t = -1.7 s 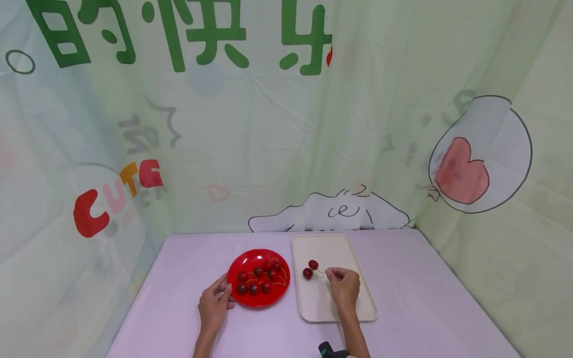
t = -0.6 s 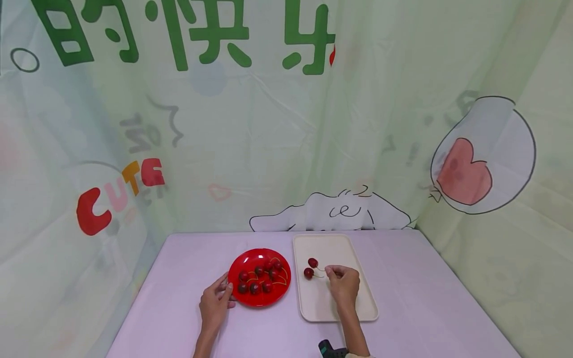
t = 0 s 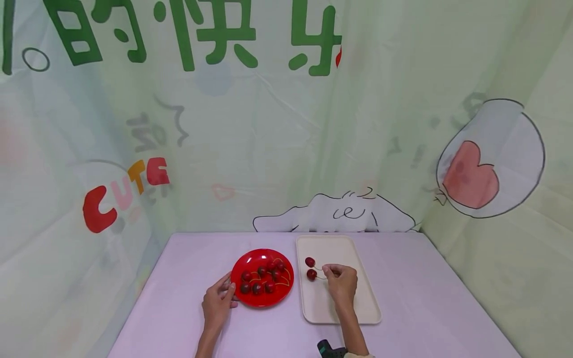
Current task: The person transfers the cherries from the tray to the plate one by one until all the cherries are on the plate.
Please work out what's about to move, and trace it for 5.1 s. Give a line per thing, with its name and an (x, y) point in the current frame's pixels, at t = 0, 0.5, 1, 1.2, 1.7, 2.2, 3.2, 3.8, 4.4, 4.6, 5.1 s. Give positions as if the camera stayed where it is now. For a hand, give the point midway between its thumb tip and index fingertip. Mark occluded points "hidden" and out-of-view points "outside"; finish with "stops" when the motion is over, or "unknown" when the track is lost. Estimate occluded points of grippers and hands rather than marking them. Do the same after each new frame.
dark red cherry with stem: (310, 262) (303, 259) (297, 258) (295, 258) (287, 257) (280, 256) (269, 259) (266, 260) stops
right hand: (338, 266) (331, 263) (325, 260) (322, 260) (314, 257) (306, 256) (296, 257) (291, 257) (287, 255) stops

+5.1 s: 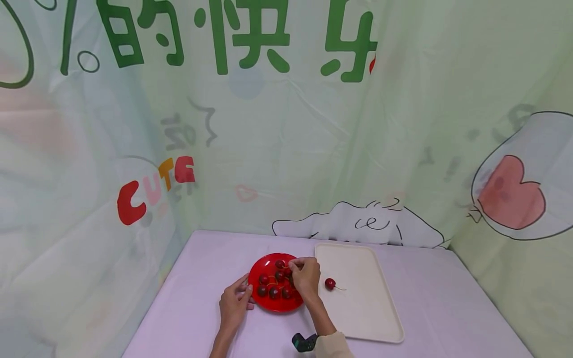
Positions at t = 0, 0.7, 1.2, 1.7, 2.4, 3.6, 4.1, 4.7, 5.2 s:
right hand: (304, 261) (301, 264) (300, 265) (301, 264) (324, 261) (363, 274) (365, 283) (360, 285) (358, 287)

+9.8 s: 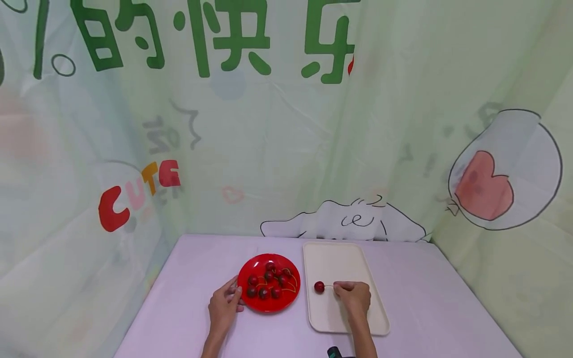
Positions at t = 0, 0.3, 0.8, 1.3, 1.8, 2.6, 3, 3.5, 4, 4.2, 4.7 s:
dark red cherry with stem: (319, 287) (319, 287) (320, 286) (320, 288) (321, 292) (322, 286) (321, 282) (318, 277) (316, 270) (314, 270) (307, 268)
right hand: (348, 284) (348, 284) (350, 288) (350, 287) (347, 284) (345, 283) (344, 283) (342, 280) (340, 277) (338, 277) (332, 275)

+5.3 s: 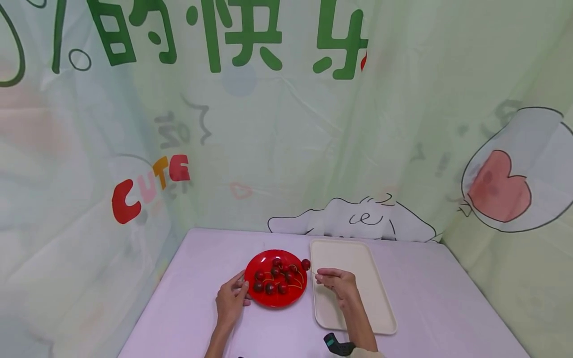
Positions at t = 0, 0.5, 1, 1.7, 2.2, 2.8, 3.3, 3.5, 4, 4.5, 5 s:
dark red cherry with stem: (305, 265) (301, 263) (293, 262) (286, 260) (280, 259) (276, 261) stops
right hand: (331, 271) (326, 269) (318, 268) (310, 266) (305, 264) (297, 264) (297, 265) (295, 265) (292, 267) (288, 267) (287, 267)

